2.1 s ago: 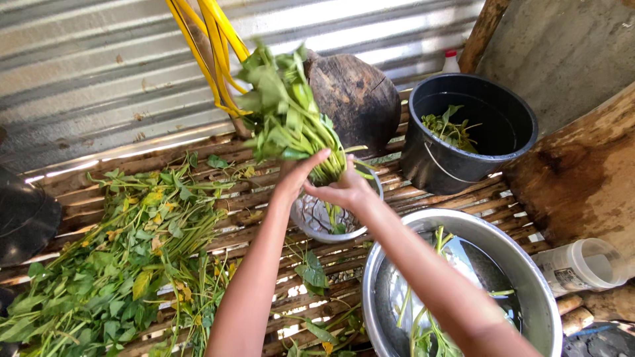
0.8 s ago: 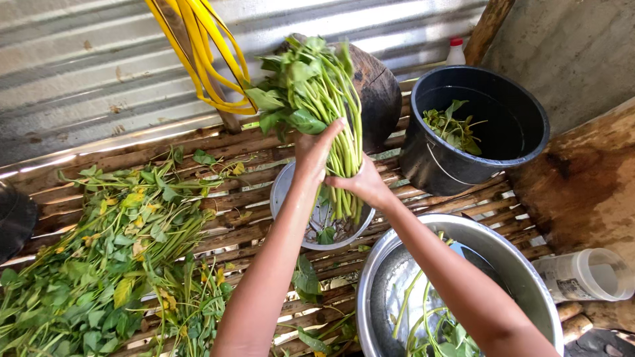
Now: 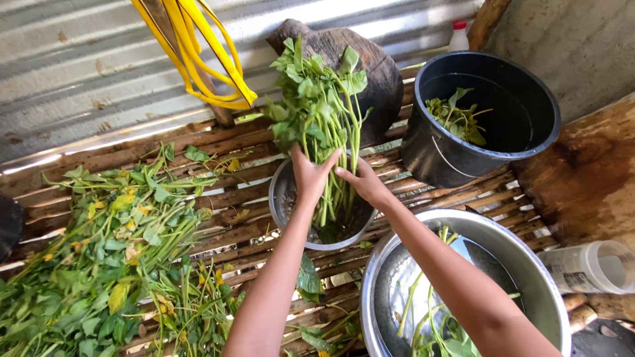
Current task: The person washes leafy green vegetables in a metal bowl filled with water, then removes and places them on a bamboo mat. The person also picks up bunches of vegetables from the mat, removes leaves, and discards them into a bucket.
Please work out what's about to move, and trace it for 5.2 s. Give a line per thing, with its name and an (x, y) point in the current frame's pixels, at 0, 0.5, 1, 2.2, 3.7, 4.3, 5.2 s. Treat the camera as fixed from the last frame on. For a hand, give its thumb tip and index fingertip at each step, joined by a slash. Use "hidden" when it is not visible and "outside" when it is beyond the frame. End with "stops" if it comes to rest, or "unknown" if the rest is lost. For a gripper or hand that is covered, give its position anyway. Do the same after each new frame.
large bunch of leafy green stems: (321, 124) (321, 129) (317, 139) stops
small bunch of leafy green stems: (437, 317) (437, 317) (437, 317) (437, 317) (437, 317) (437, 317) (451, 322)
short sprig with broad green leaves: (309, 278) (309, 278) (309, 278) (261, 247) (335, 249) (330, 210) (330, 210)
left hand: (341, 154)/(305, 135) (326, 173)/(291, 159) (301, 179)/(289, 164) (237, 268)/(236, 261) (315, 326)/(317, 310) (328, 304)/(331, 289) (449, 271)/(446, 266)
right hand: (336, 174)/(338, 157) (342, 180)/(368, 143) (331, 199)/(331, 172) (287, 245)/(277, 239) (333, 304)/(327, 294) (372, 207)/(371, 187) (487, 312)/(488, 303)

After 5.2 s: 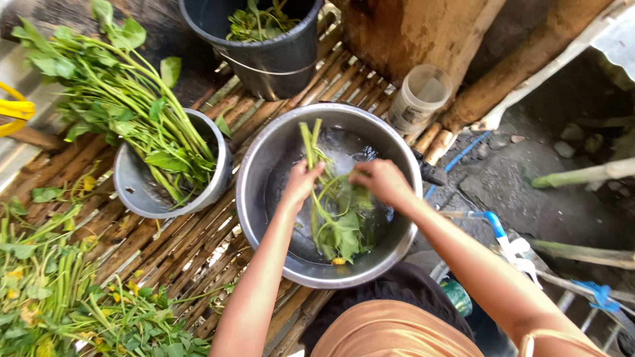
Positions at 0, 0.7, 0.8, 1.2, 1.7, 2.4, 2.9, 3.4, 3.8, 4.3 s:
small yellow leaf: (339, 261) (335, 250) (330, 247) (311, 233) (285, 213) (296, 213) (268, 170) (256, 2) hidden hidden
left hand: (321, 164)/(322, 162) (296, 213)/(288, 195) (294, 223)/(292, 218) (279, 221)/(278, 221) (251, 297)/(246, 303) (239, 288)/(246, 291) (254, 180)/(250, 174) outside (262, 12)/outside (281, 119)/(287, 102)
right hand: (351, 179)/(353, 172) (340, 266)/(313, 250) (328, 262)/(323, 261) (332, 241)/(326, 237) (273, 232)/(268, 229) (284, 232)/(277, 227) (262, 199)/(250, 186) (267, 26)/outside (281, 12)/outside (314, 131)/(303, 116)

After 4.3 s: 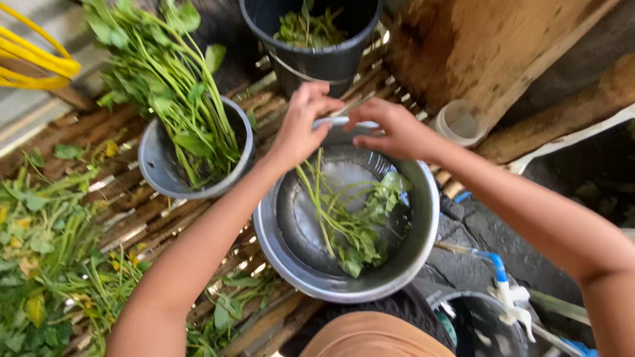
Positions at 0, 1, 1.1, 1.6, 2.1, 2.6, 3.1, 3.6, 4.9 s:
small bunch of leafy green stems: (349, 218) (342, 238) (335, 240) (348, 233) (331, 224) (330, 230) (337, 230) (322, 230) (324, 230)
left hand: (325, 126)/(335, 111) (305, 195)/(312, 200) (309, 192)/(316, 202) (349, 207)/(339, 185) (358, 200)/(349, 199) (354, 209)/(352, 220) (358, 241)/(346, 213) (356, 216)/(349, 225) (307, 208)/(313, 186)
right hand: (357, 145)/(350, 128) (394, 187)/(397, 180) (401, 180)/(401, 177) (373, 171)/(378, 165) (357, 169)/(355, 179) (370, 164)/(364, 174) (370, 174)/(364, 182) (361, 179)/(354, 183) (369, 196)/(362, 189)

